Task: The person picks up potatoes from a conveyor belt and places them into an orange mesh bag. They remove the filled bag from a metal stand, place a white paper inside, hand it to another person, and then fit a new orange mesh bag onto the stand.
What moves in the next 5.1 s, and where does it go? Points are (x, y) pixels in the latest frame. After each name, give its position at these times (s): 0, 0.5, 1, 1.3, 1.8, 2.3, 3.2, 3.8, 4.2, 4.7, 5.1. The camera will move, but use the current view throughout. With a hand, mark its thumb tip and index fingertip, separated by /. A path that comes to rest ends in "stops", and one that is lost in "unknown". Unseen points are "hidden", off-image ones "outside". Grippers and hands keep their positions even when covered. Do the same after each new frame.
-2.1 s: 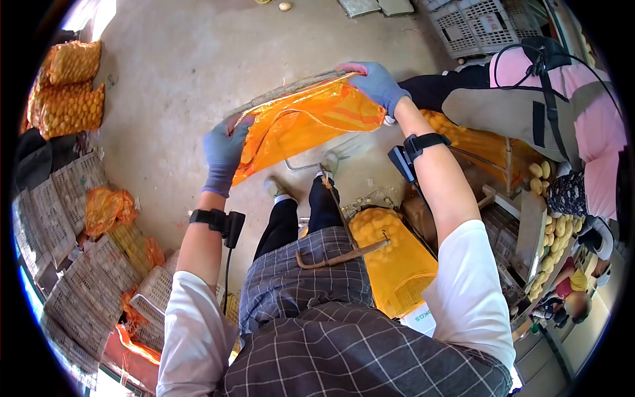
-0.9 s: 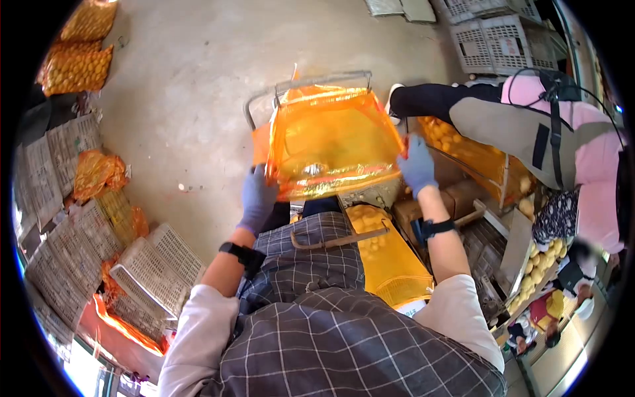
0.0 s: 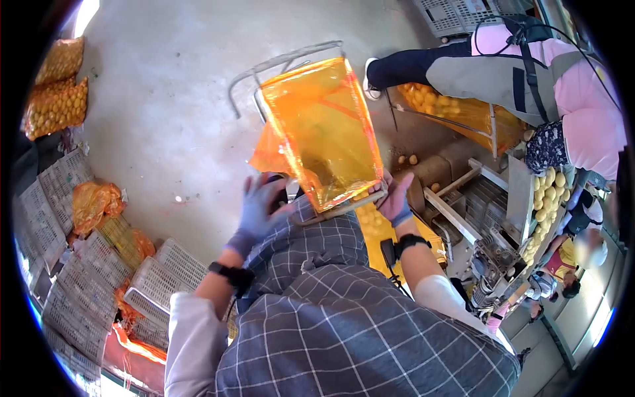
orange mesh bag: (317, 134) (333, 117) (372, 28) (392, 13) stops
metal bag stand: (310, 134) (323, 120) (364, 30) (413, 10) stops
left hand: (285, 204)/(275, 184) (187, 266)/(186, 266) (165, 161)/(167, 149) (268, 113)/(275, 114) (344, 69)/(346, 77) outside/(334, 0) outside/(331, 18) (433, 132)/(421, 131) (485, 152)/(477, 150) (491, 167)/(486, 166) (516, 165)/(518, 156)
right hand: (402, 172)/(374, 174) (350, 187)/(342, 181) (358, 76)/(336, 79) (374, 143)/(369, 143) (389, 239)/(388, 244) (397, 248)/(394, 253) (378, 249)/(374, 245) (373, 271)/(369, 266) (374, 266)/(370, 261) (394, 267)/(388, 262) (380, 269)/(376, 263)

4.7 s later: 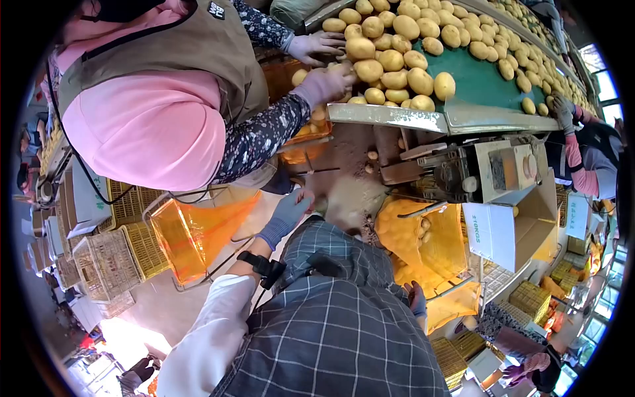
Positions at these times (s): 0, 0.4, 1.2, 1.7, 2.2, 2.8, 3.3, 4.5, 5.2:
left hand: (310, 197)/(313, 196) (323, 128)/(316, 111) (329, 178)/(328, 168) (309, 199)/(308, 201) (307, 204)/(305, 207) (311, 203)/(310, 204) (303, 207)/(302, 210) (423, 106)/(420, 97) (437, 128)/(426, 108)

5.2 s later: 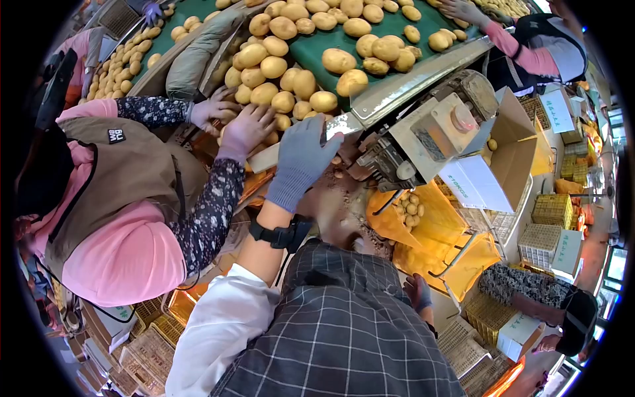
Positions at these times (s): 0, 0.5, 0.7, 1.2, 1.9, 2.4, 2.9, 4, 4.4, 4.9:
orange mesh bag of potatoes: (253, 181) (253, 181) (253, 181) (253, 181) (253, 181) (253, 181) (253, 181) (253, 181) (253, 181) (231, 172)
metal bag stand: (253, 191) (253, 191) (253, 191) (253, 191) (253, 191) (253, 191) (253, 191) (251, 197) (240, 189) (229, 181)
left hand: (341, 136)/(323, 121) (334, 179)/(324, 153) (327, 208)/(318, 193) (280, 264)/(277, 268) (284, 251)/(285, 254) (290, 246)/(290, 249) (298, 238)/(294, 239) (256, 257)/(255, 249) (234, 208)/(234, 200) (206, 133)/(205, 130)
right hand: (417, 276)/(412, 275) (413, 285)/(411, 282) (415, 280)/(412, 278) (415, 277)/(412, 276) (416, 274)/(413, 272) (416, 267)/(414, 265) (413, 275)/(411, 272) (250, 193)/(254, 193) (251, 195)/(252, 195) (251, 197)/(251, 202)

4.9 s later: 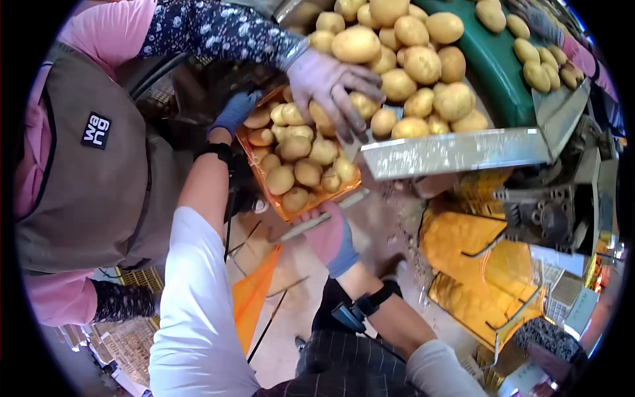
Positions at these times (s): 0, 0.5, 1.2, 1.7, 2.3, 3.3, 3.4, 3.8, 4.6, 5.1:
orange mesh bag of potatoes: (298, 159) (323, 225) (391, 363) (340, 392) (297, 384) (306, 388) stops
metal bag stand: (296, 174) (319, 226) (389, 344) (356, 370) (315, 358) (321, 346) (322, 347) (317, 345) (311, 346) (311, 337)
left hand: (261, 93)/(259, 90) (287, 172)/(280, 166) (370, 388)/(360, 379) outside outside outside outside outside outside outside
right hand: (327, 208)/(325, 215) (367, 270)/(368, 286) (424, 374)/(428, 379) outside (253, 382)/(254, 371) (283, 396)/(270, 396) outside (311, 395)/(294, 388) outside outside

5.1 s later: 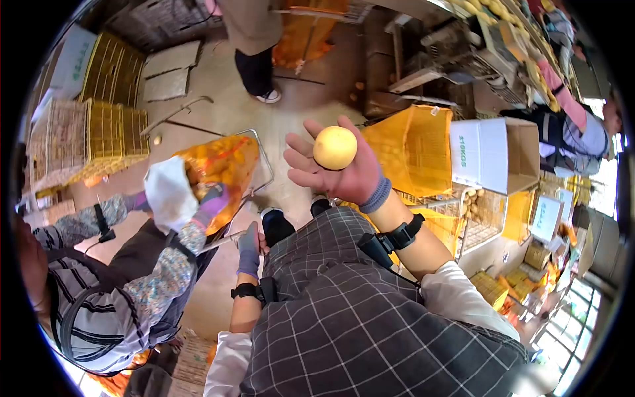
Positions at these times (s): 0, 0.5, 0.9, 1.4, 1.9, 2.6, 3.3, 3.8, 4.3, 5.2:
metal bag stand: (223, 164) (232, 162) (228, 162) (229, 161) (236, 170) (246, 155) (228, 149) stops
round yellow potato: (335, 148) (481, 172) hidden hidden hidden hidden hidden hidden hidden hidden
left hand: (255, 222)/(259, 236) (269, 217)/(270, 231) (269, 217)/(273, 232) (238, 224)/(249, 225) (223, 215)/(232, 214) (140, 167)/(129, 161) (312, 324)/(319, 321) (339, 371)/(342, 364) outside outside
right hand: (343, 119)/(309, 122) (486, 167)/(476, 155) (382, 168)/(371, 166) (214, 132)/(210, 113) (181, 118)/(184, 110) (253, 155)/(256, 160) (241, 150)/(245, 160) (217, 249)/(230, 254) (238, 339)/(245, 340) outside

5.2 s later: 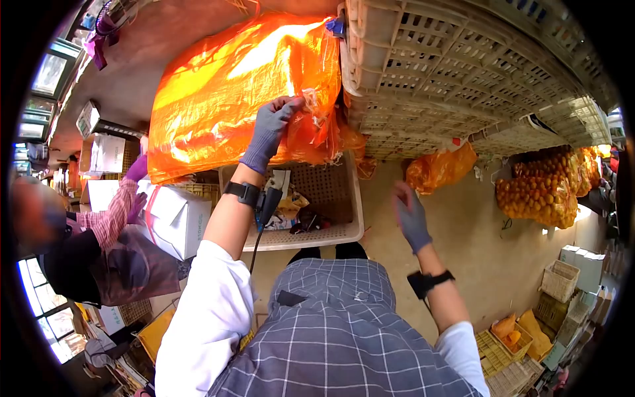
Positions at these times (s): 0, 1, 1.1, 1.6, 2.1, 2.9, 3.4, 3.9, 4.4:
orange mesh bag with white drawstring: (243, 94) (199, 170) (195, 180) (302, 253) (381, 351) outside outside outside (398, 396)
left hand: (299, 102)/(302, 104) (247, 257)/(264, 254) (261, 285)/(273, 285) (338, 347)/(332, 345) outside outside outside outside outside
right hand: (396, 201)/(399, 188) (234, 188)/(226, 194) (231, 232)/(226, 233) (349, 336)/(355, 332) outside outside outside outside outside

